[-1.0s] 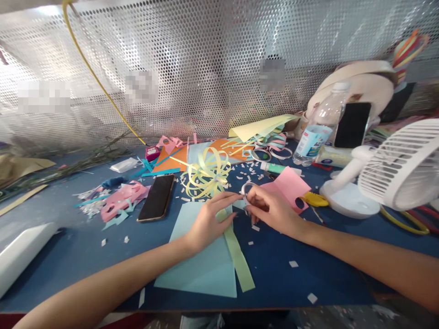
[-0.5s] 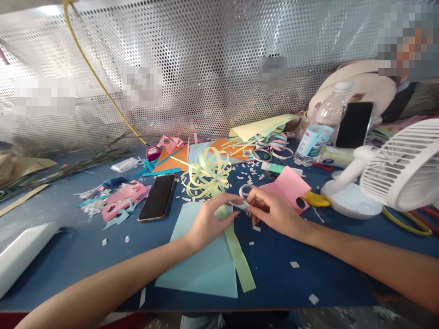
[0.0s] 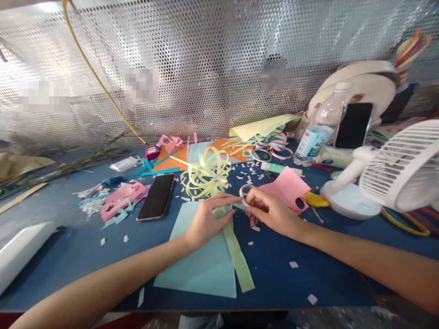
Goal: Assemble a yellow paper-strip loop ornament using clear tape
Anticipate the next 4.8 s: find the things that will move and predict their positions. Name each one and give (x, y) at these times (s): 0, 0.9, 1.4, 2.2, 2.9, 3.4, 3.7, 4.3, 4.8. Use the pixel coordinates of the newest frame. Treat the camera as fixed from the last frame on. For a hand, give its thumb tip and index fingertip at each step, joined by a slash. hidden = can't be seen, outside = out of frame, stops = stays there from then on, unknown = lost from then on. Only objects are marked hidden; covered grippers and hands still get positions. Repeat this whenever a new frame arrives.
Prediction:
light green paper strip: (235, 249) (235, 252) (234, 252) (234, 252) (233, 252) (235, 251) (235, 251) (233, 250) (247, 234)
left hand: (233, 210)/(246, 200) (235, 207)/(240, 204) (234, 203)/(236, 206) (234, 203)/(238, 205) (235, 207)/(236, 212) (225, 215)/(220, 208) (221, 212)/(223, 206) (215, 208)/(228, 201) (230, 206)/(234, 206)
right hand: (245, 207)/(253, 208) (243, 211)/(251, 212) (242, 212)/(249, 214) (243, 213)/(249, 214) (246, 209)/(245, 202) (246, 206)/(244, 207) (246, 207)/(244, 208) (246, 207)/(243, 208) (248, 203)/(245, 205)

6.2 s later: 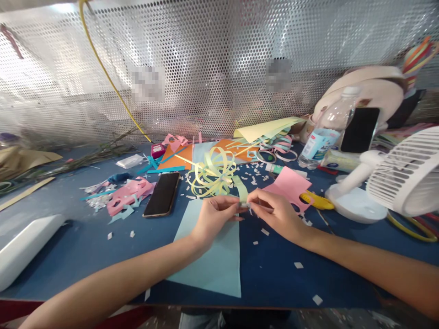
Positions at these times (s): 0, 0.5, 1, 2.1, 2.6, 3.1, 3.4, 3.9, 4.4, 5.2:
left hand: (245, 203)/(241, 203) (247, 203)/(240, 205) (246, 203)/(240, 205) (246, 205)/(244, 207) (247, 205)/(245, 209) (246, 207)/(245, 209) (246, 211)/(247, 212) (241, 210)/(240, 213) (245, 210)/(240, 213) (249, 209)/(245, 214)

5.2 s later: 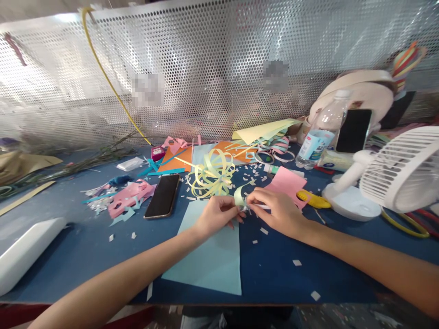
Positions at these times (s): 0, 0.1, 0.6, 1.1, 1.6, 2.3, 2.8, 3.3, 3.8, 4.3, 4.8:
light green paper strip: (238, 194) (238, 194) (241, 195) (266, 236) (254, 222) (230, 268) (258, 265) (245, 270) (241, 268) (237, 265) (224, 263)
thin tape roll: (261, 206) (260, 206) (261, 209) (261, 194) (254, 197) stops
left hand: (248, 208)/(244, 214) (248, 209)/(246, 214) (246, 214)/(245, 216) (244, 230)/(254, 234) (232, 218)/(236, 223) (241, 218)/(244, 222) (251, 223)/(248, 222) (255, 228)/(250, 226) (250, 220)/(246, 224) (243, 215)/(244, 217) (243, 216)/(246, 223)
right hand: (251, 205)/(251, 207) (251, 205)/(251, 207) (251, 208)/(250, 209) (258, 194)/(256, 196) (254, 201)/(244, 198) (249, 215)/(250, 217) (256, 212)/(253, 214) (261, 216)/(254, 222) (250, 216)/(253, 222) (250, 211)/(246, 213) (253, 214)/(250, 216)

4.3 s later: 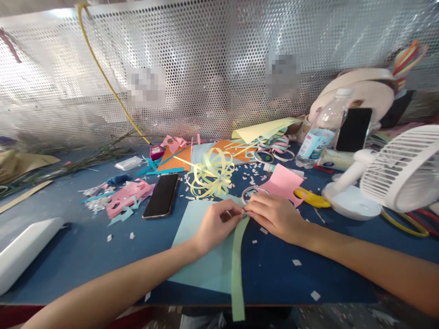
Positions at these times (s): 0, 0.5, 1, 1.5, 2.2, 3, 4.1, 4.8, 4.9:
light green paper strip: (237, 265) (224, 264) (221, 261) (217, 257) (220, 251) (218, 251) (221, 240) (225, 243) (226, 243)
left hand: (242, 214)/(243, 217) (242, 216)/(245, 223) (239, 216)/(242, 223) (240, 216)/(243, 220) (242, 213)/(243, 216) (242, 213)/(244, 218) (240, 209)/(243, 211) (240, 208)/(238, 208) (240, 207)/(238, 209)
right hand: (249, 211)/(246, 212) (253, 214)/(250, 216) (252, 214)/(250, 219) (254, 211)/(254, 218) (260, 209)/(252, 211) (257, 212)/(250, 215) (268, 186)/(257, 196) (255, 205)/(251, 207) (252, 211)/(249, 210)

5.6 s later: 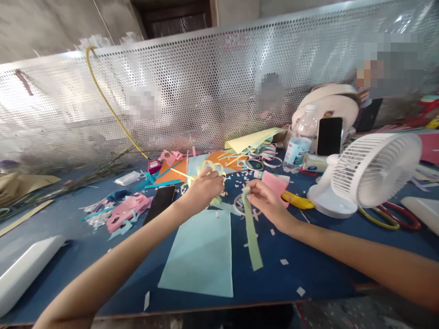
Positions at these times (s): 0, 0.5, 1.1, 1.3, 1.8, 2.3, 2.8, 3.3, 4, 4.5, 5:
light green paper strip: (252, 233) (219, 149) (166, 148) (165, 150) (164, 153) (164, 153) (168, 154) (169, 152) (159, 158) (151, 179) (154, 184)
yellow paper-loop ornament: (208, 180) (192, 157) (167, 153) (165, 153) (164, 153) (164, 153) (167, 154) (168, 154) (159, 158) (151, 177) (152, 182)
left hand: (218, 186)/(222, 192) (196, 136)/(199, 135) (157, 118)/(163, 116) (153, 114)/(162, 116) (152, 112)/(157, 115) (151, 112)/(158, 113) (156, 119)/(160, 116) (152, 117)/(155, 114) (145, 117)/(143, 110) (135, 139)/(139, 135) (140, 146)/(154, 116)
right hand: (247, 195)/(248, 192) (222, 149)/(222, 149) (159, 128)/(165, 129) (160, 122)/(167, 123) (154, 126)/(167, 121) (154, 123)/(166, 118) (157, 123)/(169, 119) (165, 123)/(167, 120) (156, 119)/(161, 123) (135, 136)/(152, 137) (136, 139)/(141, 137)

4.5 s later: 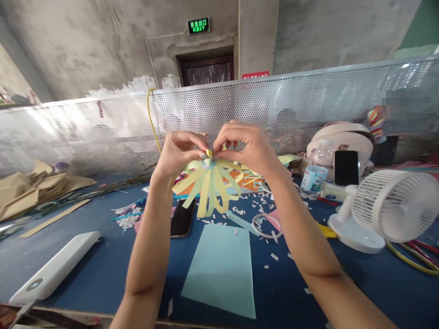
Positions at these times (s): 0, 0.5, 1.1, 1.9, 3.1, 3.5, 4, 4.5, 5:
light green paper strip: (212, 185) (214, 188) (212, 186) (211, 186) (215, 171) (212, 171) (210, 171) (203, 170) (207, 172)
yellow paper-loop ornament: (211, 183) (212, 186) (211, 184) (211, 184) (213, 170) (212, 170) stops
left hand: (209, 157)/(204, 154) (213, 161)/(215, 142) (214, 158)/(219, 144) (216, 156)/(219, 145) (213, 148)/(210, 146) (212, 148)/(208, 147) (208, 144)/(207, 146) (204, 142)/(203, 142) (210, 144)/(211, 145)
right hand: (211, 155)/(218, 156) (212, 157)/(212, 156) (212, 157)/(211, 154) (212, 157)/(216, 155) (215, 146)/(216, 143) (214, 146)/(216, 142) (213, 146)/(214, 142) (216, 143)/(214, 143) (216, 145)/(215, 147)

